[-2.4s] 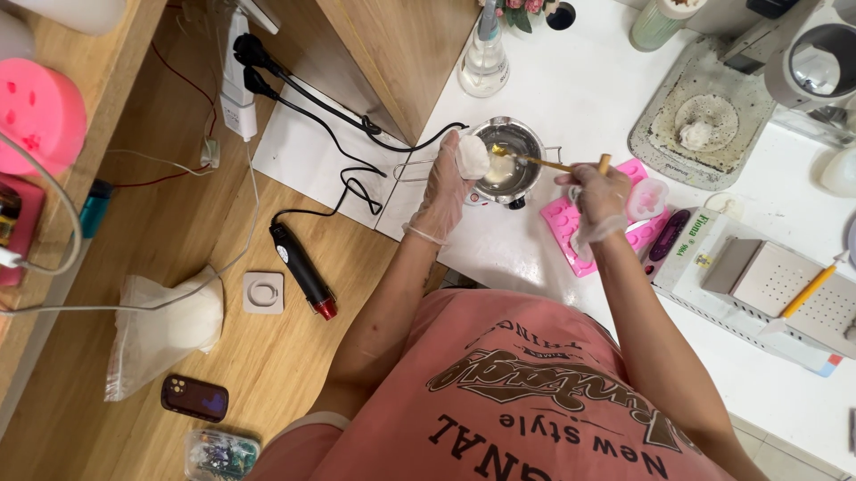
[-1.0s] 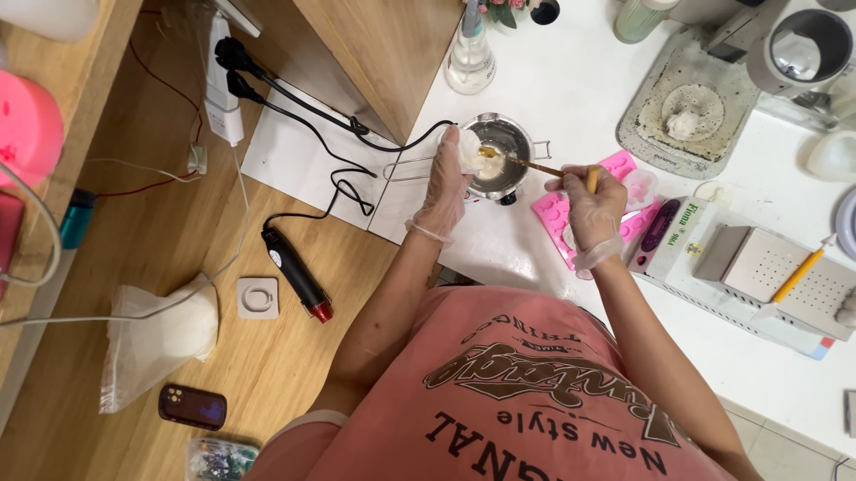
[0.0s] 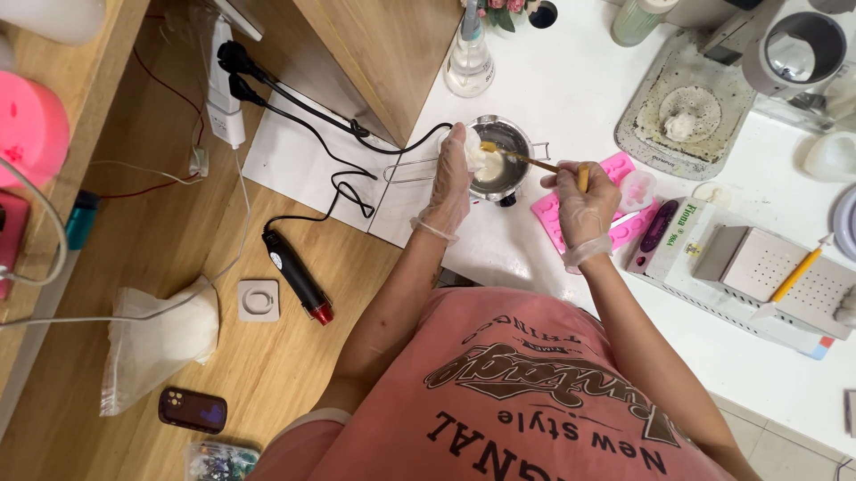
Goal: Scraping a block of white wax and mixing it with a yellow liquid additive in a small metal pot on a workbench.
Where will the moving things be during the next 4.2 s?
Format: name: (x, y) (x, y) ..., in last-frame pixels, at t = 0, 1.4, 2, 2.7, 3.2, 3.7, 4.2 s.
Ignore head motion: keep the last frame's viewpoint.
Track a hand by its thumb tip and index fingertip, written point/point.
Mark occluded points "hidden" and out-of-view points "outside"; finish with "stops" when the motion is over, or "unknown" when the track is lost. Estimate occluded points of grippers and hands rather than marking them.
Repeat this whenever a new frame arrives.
white wax block: (472, 150) (468, 141) (468, 145) (472, 146) (463, 147) (453, 148) (447, 151)
long gold spoon with wooden-handled tool: (538, 163) (545, 167) (537, 157) (541, 165) (541, 153) (508, 159) (525, 162)
left hand: (453, 134)/(458, 124) (439, 128)/(448, 123) (438, 133)/(450, 126) (439, 131)/(449, 127) (431, 131)/(453, 125) (417, 135)/(439, 127) (412, 131)/(435, 132)
right hand: (565, 172)/(561, 168) (573, 184)/(570, 178) (555, 160)/(551, 157) (576, 171)/(569, 168) (562, 159)/(557, 156) (530, 157)/(525, 157) (551, 162)/(544, 162)

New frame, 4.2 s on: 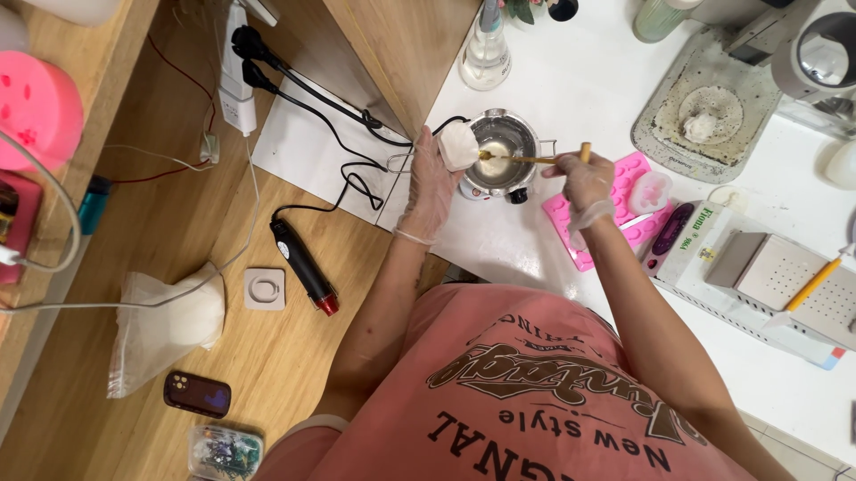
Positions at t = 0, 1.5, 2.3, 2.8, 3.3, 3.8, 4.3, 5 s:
white wax block: (457, 146) (484, 160) (483, 158) (480, 158) (497, 156) (490, 158) (485, 159) (499, 157)
long gold spoon with wooden-handled tool: (536, 159) (553, 144) (546, 148) (552, 146) (544, 158) (559, 146) (555, 151) (550, 153)
left hand: (422, 124)/(446, 126) (439, 136)/(480, 142) (444, 128)/(467, 129) (437, 130)/(477, 136) (449, 130)/(496, 138) (447, 128)/(491, 138) (438, 131)/(480, 138) (452, 130)/(501, 143)
right hand: (563, 159)/(556, 159) (585, 146)/(579, 146) (568, 151)/(563, 148) (586, 150)/(579, 149) (581, 163)/(574, 161) (580, 150)/(573, 148) (589, 153)/(580, 154) (582, 161)/(579, 158)

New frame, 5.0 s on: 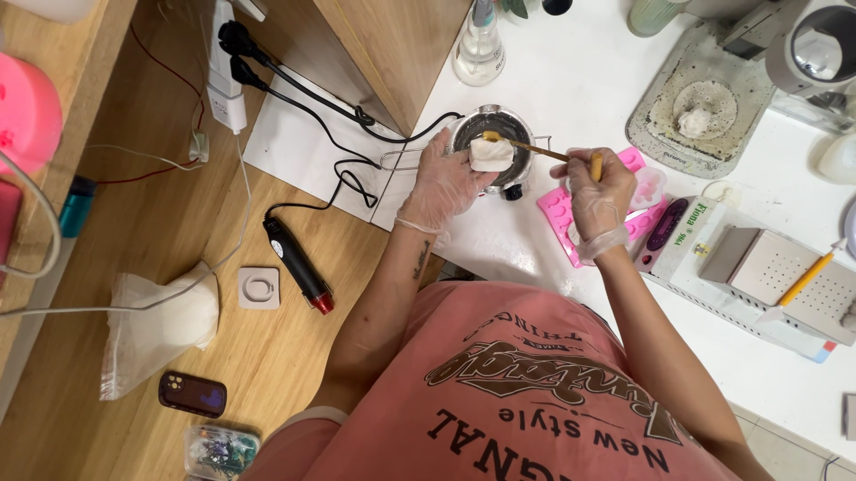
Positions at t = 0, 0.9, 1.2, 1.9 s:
white wax block: (491, 155) (452, 159) (474, 153) (480, 151)
long gold spoon with wooden-handled tool: (542, 151) (532, 151) (527, 150) (542, 133)
left hand: (443, 128)/(493, 141) (408, 135)/(454, 139) (428, 130)/(473, 138) (431, 127)/(479, 133)
right hand: (573, 159)/(570, 156) (561, 151)/(554, 152) (557, 155)/(552, 152) (572, 140)/(566, 137)

